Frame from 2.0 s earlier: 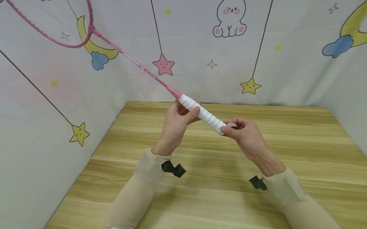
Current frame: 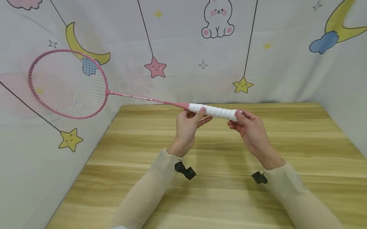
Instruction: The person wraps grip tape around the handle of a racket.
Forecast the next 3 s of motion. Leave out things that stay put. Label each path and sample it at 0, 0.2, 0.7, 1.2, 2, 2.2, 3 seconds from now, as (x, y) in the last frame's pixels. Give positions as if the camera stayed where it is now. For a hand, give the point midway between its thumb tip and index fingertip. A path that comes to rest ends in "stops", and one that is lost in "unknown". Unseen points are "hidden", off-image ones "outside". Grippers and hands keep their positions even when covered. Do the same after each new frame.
pink badminton racket with white grip tape: (140, 98) (149, 105) (164, 114) (171, 122) (175, 128) stops
left hand: (201, 107) (195, 108) (175, 113) (180, 120) (183, 126) stops
right hand: (229, 111) (236, 110) (239, 111) (240, 114) (239, 126) (239, 128) (240, 129)

